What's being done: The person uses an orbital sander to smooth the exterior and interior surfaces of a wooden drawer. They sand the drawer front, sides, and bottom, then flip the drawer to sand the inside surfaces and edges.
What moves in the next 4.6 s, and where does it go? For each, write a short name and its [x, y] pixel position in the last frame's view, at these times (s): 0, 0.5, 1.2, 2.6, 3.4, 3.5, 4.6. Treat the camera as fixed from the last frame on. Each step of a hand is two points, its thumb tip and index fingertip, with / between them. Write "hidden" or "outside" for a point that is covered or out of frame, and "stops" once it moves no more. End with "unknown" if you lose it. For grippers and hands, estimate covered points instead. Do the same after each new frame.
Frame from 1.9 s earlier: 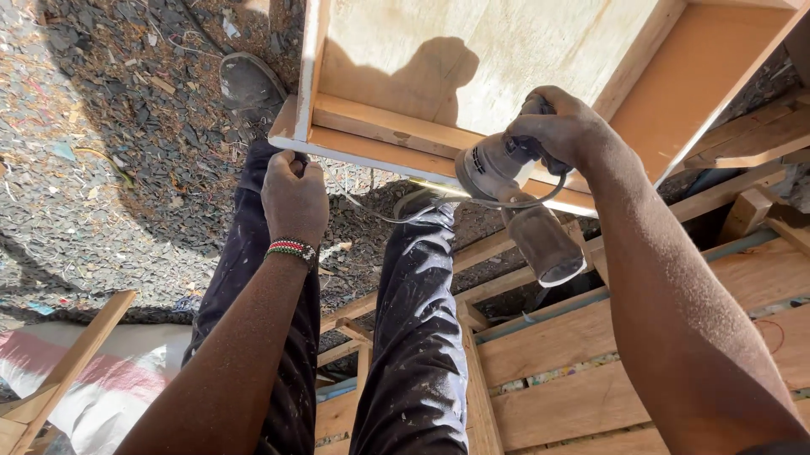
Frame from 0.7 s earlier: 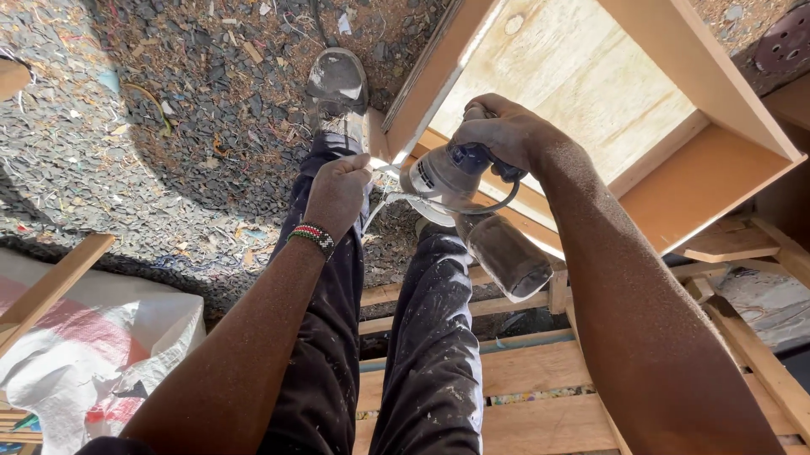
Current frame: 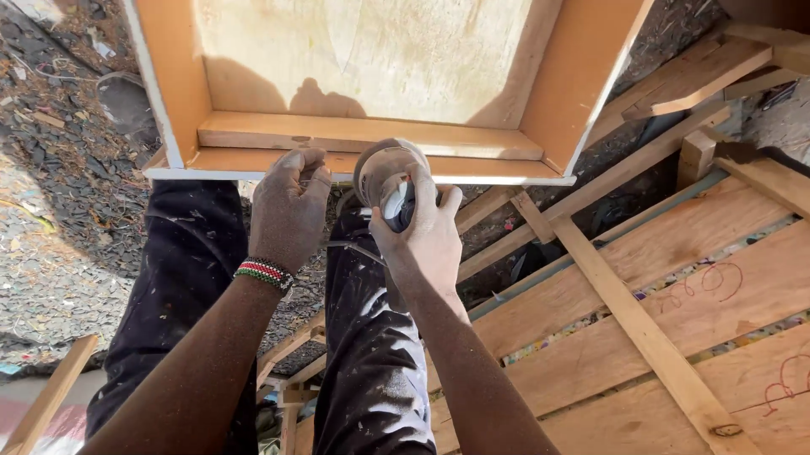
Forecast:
orbital sander: [392, 187] [589, 209] [543, 197] [563, 198] [569, 224] [575, 220] [583, 196]
sander power cord: [348, 245] [494, 232] hidden [492, 218] stops
left hand: [319, 166]/[323, 153] [482, 207]/[471, 193] [548, 221]/[518, 201] [591, 215]/[539, 201] [584, 243]/[549, 225] [591, 245]/[557, 226] [616, 216]/[573, 201]
right hand: [378, 216]/[412, 167] [584, 216]/[624, 207] [543, 224]/[562, 197] [569, 215]/[579, 205] [562, 247]/[584, 232] [575, 246]/[594, 229] [599, 216]/[617, 200]

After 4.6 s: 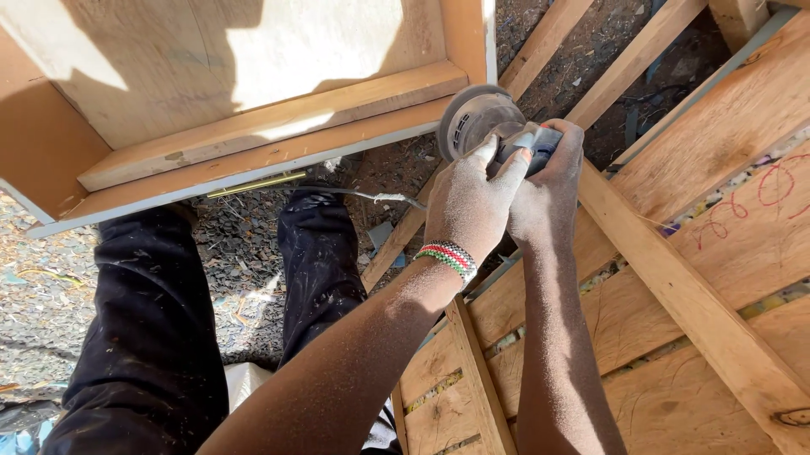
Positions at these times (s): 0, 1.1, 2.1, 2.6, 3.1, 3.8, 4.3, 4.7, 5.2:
orbital sander: [491, 131] [212, 195] [147, 192] [170, 167] [109, 236] [84, 244] [68, 260] [77, 261] [104, 253]
sander power cord: [380, 197] hidden [182, 243] [210, 238] [226, 332] stops
left hand: [527, 150]/[493, 140] [214, 241]/[234, 219] [81, 247]/[111, 236] [119, 237]/[142, 224] outside/[51, 100] outside/[99, 145] [2, 192]/[59, 211] [30, 212]/[76, 204] [80, 203]/[122, 206]
right hand: [520, 153]/[543, 124] [225, 248]/[214, 188] [158, 247]/[196, 209] [198, 250]/[244, 223] [154, 277]/[163, 196] [147, 293]/[114, 211] [69, 292]/[73, 211] [71, 301]/[76, 231] [58, 317]/[93, 246]

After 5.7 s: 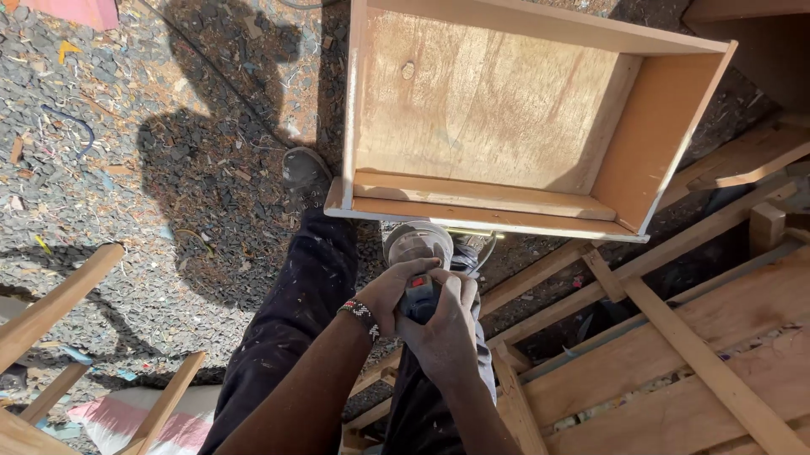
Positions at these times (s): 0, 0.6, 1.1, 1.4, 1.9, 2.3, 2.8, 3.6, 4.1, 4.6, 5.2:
orbital sander: [419, 263] [437, 272] [468, 289] [430, 284] [246, 281] outside outside outside [190, 265] [167, 255] [79, 279]
sander power cord: [487, 250] [482, 248] [497, 245] [459, 247] [360, 261] [237, 264] [173, 238] [293, 268] [123, 151] [142, 174] [198, 144]
left hand: [436, 254]/[434, 269] [453, 277]/[453, 283] [485, 297]/[482, 296] [447, 284]/[441, 294] [248, 265]/[262, 275] outside outside outside/[21, 253] [167, 296]/[203, 251] [102, 230]/[157, 252] [122, 316]/[84, 238]
right hand: [394, 314]/[426, 274] [461, 269]/[463, 261] [479, 261]/[482, 251] [458, 253]/[458, 241] [303, 291]/[304, 279] [264, 309]/[257, 289] [172, 325]/[180, 299] [354, 226]/[368, 234] [142, 173]/[174, 168] [137, 210]/[175, 227] [197, 135]/[210, 168]

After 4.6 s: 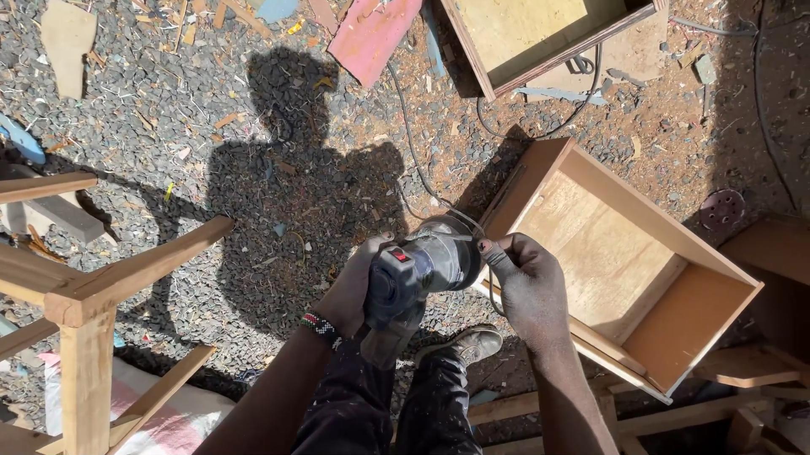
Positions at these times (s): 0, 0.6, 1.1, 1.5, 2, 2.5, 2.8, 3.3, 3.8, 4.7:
orbital sander: [418, 269] [423, 268] [418, 236] [413, 234] [429, 296] [404, 315] [406, 274] [393, 233] [362, 215] [430, 113]
sander power cord: [462, 217] [494, 214] [440, 278] [466, 271] [506, 187] [459, 218] [467, 217] [471, 279] [443, 302] [491, 46]
left hand: [388, 234]/[404, 263] [462, 307]/[427, 243] [406, 223]/[395, 224] [368, 215]/[384, 232] [393, 276]/[408, 279] [373, 283]/[394, 295] [383, 274]/[391, 279] [363, 219]/[373, 252] [323, 209]/[338, 245] [430, 91]/[378, 92]
right hand: [473, 242]/[479, 260] [533, 217]/[525, 237] [446, 313]/[442, 350] [465, 288]/[456, 295] [466, 237]/[467, 248] [436, 254]/[441, 270] [434, 280]/[436, 283] [434, 352]/[448, 357] [408, 384]/[421, 404] [501, 55]/[507, 52]

